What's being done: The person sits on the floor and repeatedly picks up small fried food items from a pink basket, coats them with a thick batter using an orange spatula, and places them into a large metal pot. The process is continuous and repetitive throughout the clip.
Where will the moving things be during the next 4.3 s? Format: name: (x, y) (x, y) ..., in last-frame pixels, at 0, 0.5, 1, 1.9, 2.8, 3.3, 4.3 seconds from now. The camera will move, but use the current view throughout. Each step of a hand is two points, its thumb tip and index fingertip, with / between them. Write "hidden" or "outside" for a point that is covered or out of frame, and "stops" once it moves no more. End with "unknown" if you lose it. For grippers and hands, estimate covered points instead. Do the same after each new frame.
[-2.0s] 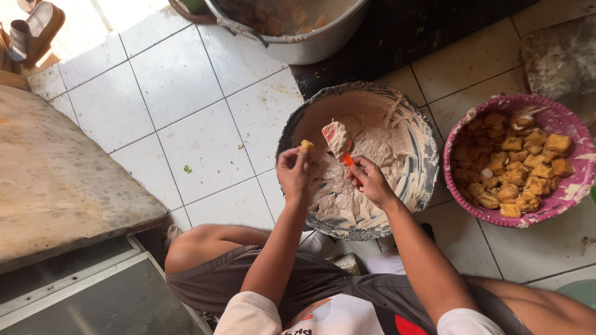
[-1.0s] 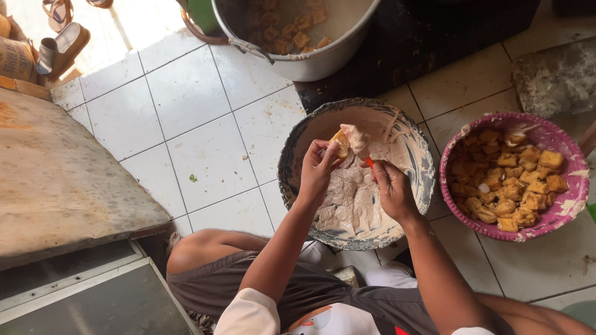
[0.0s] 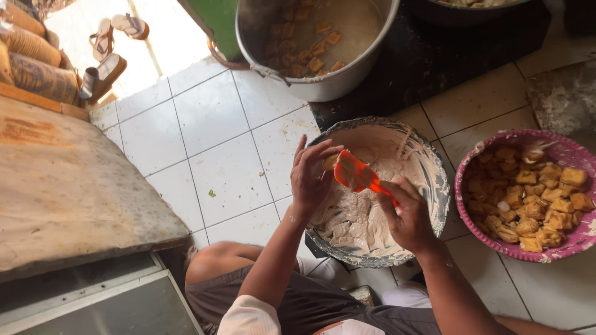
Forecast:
orange spatula: (361, 177) (415, 164) (545, 167) (552, 161) (357, 183) (353, 177) (362, 176)
fried tofu piece: (331, 162) (306, 65) hidden hidden hidden hidden hidden
fried tofu piece: hidden hidden hidden (495, 155) (317, 174) (332, 169) (338, 171)
left hand: (336, 161)/(327, 141) (313, 63)/(279, 42) (375, 184)/(367, 162) (410, 198)/(416, 183) (314, 172)/(316, 174) (323, 166)/(324, 174) (344, 177)/(342, 167)
right hand: (380, 197)/(379, 187) (419, 185)/(400, 187) (506, 177)/(506, 179) (500, 163)/(506, 161) (365, 195)/(359, 194) (370, 188)/(360, 200) (373, 193)/(380, 185)

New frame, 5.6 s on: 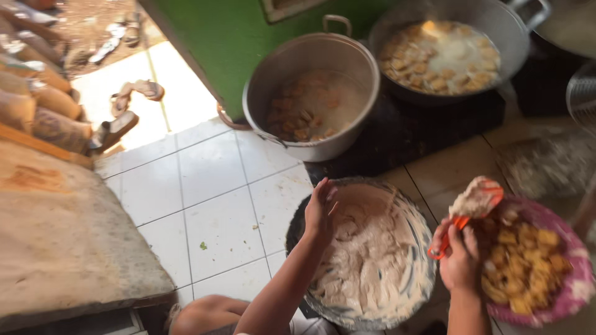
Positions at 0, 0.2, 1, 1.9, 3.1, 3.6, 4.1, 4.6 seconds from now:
orange spatula: (468, 209) (532, 211) (552, 223) (349, 217) (366, 225) (380, 216) (369, 223) (369, 223)
fried tofu piece: hidden hidden hidden (323, 226) (359, 247) (359, 243) (347, 219) (345, 227)
left hand: (320, 184)/(327, 179) (335, 214)/(339, 209) (344, 242)/(347, 235) (326, 223)/(329, 219) (355, 241)/(352, 245) (355, 237)/(362, 241) (338, 223)/(346, 224) (341, 231)/(343, 214)
right hand: (454, 220)/(445, 218) (498, 215)/(506, 225) (526, 238)/(540, 237) (351, 234)/(356, 226) (355, 254)/(363, 245) (370, 241)/(370, 240) (381, 236)/(371, 247) (378, 238)/(380, 233)

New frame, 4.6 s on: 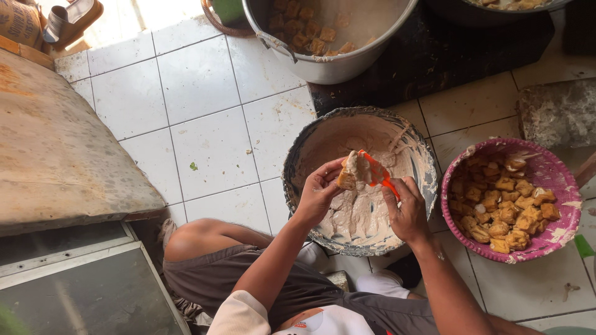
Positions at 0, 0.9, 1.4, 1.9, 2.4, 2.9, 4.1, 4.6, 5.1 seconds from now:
orange spatula: (374, 171) (372, 176) (400, 163) (552, 154) (563, 211) (544, 164) (417, 157) (387, 166) (387, 168)
fried tofu piece: (348, 174) (338, 166) (331, 156) hidden hidden hidden hidden hidden hidden
fried tofu piece: hidden hidden hidden hidden hidden (484, 173) (379, 181) (382, 173) (363, 168)
left hand: (344, 178)/(347, 160) (342, 173)/(343, 156) (337, 151)/(339, 151) (345, 160)/(340, 144) (345, 172)/(341, 160) (384, 181)/(388, 169) (374, 179)/(378, 181) (379, 191)/(374, 165) (369, 178)/(366, 160)
right hand: (383, 188)/(385, 182) (385, 192)/(387, 185) (412, 180)/(398, 194) (524, 165)/(518, 183) (514, 208)/(528, 218) (489, 180)/(509, 184) (390, 184)/(388, 181) (399, 183)/(392, 178) (397, 188)/(397, 176)

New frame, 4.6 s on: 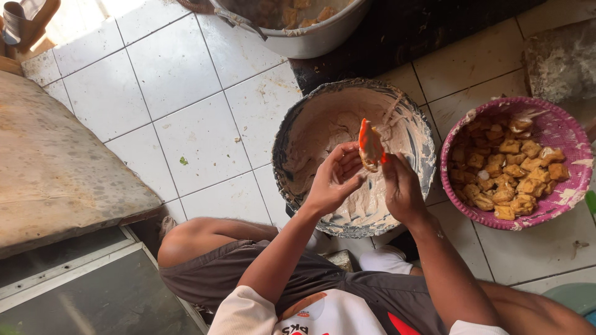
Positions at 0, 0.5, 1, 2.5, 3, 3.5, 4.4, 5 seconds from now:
orange spatula: (372, 147) (373, 149) (359, 162) (588, 164) (530, 121) (377, 128) (313, 200) (359, 138)
fried tofu piece: (367, 156) (347, 153) (338, 135) hidden hidden hidden hidden hidden
fried tofu piece: hidden hidden hidden hidden hidden (352, 151) (275, 147) (340, 171)
left hand: (365, 176)/(359, 148) (354, 163)/(349, 143) (333, 144)/(340, 125) (354, 180)/(347, 162) (360, 183)/(361, 172) (347, 149)/(358, 144) (276, 148)/(272, 139) (332, 167)/(339, 168)
right hand: (386, 164)/(379, 159) (384, 170)/(385, 156) (386, 179)/(389, 167) (548, 161)/(555, 164) (512, 135)/(520, 139) (360, 158)/(364, 149) (331, 215)/(325, 208) (351, 171)/(353, 168)

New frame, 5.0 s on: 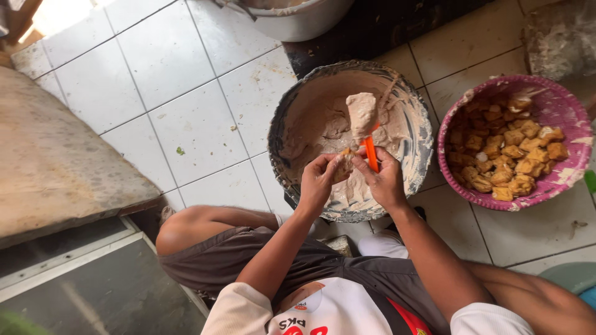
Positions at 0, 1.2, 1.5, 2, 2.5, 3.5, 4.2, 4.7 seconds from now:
orange spatula: (365, 128) (370, 136) (355, 147) (354, 145) (399, 127) (512, 125) (374, 129) (338, 195)
fried tofu piece: (346, 161) (315, 129) (323, 122) (322, 125) outside hidden hidden hidden
fried tofu piece: hidden hidden hidden hidden hidden hidden (352, 158) (302, 145)
left hand: (337, 158)/(344, 158) (325, 141)/(320, 123) (324, 130)/(325, 116) (333, 135)/(329, 125) (266, 34)/(257, 24) (345, 157)/(349, 153) (357, 155)/(367, 154) (299, 143)/(309, 135)
right hand: (356, 161)/(358, 158) (384, 155)/(391, 147) (380, 166)/(385, 156) (374, 162)/(361, 170) (411, 147)/(389, 152) (482, 149)/(496, 142) (363, 166)/(373, 158) (359, 193)/(354, 195)

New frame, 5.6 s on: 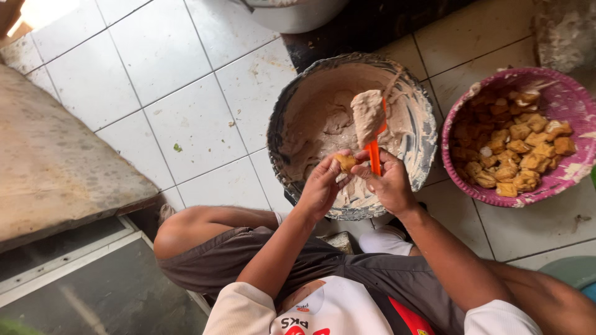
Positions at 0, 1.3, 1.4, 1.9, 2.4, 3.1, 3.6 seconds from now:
orange spatula: (371, 128) (377, 123) (373, 127) (360, 136) (363, 140) (363, 145) (403, 121)
fried tofu piece: (346, 162) (350, 161) (342, 147) (341, 140) (333, 135) (326, 142) (285, 19)
left hand: (335, 160)/(346, 152) (346, 159)/(351, 158) (334, 145)/(339, 145) (334, 157)/(338, 132) (341, 147)/(334, 131) (337, 142)/(331, 131) (278, 40)/(285, 30)
right hand: (357, 171)/(359, 160) (366, 161)/(367, 155) (377, 154)/(366, 161) (378, 156)/(377, 148) (378, 158)/(386, 145) (389, 167)/(382, 163) (416, 143)/(389, 148)

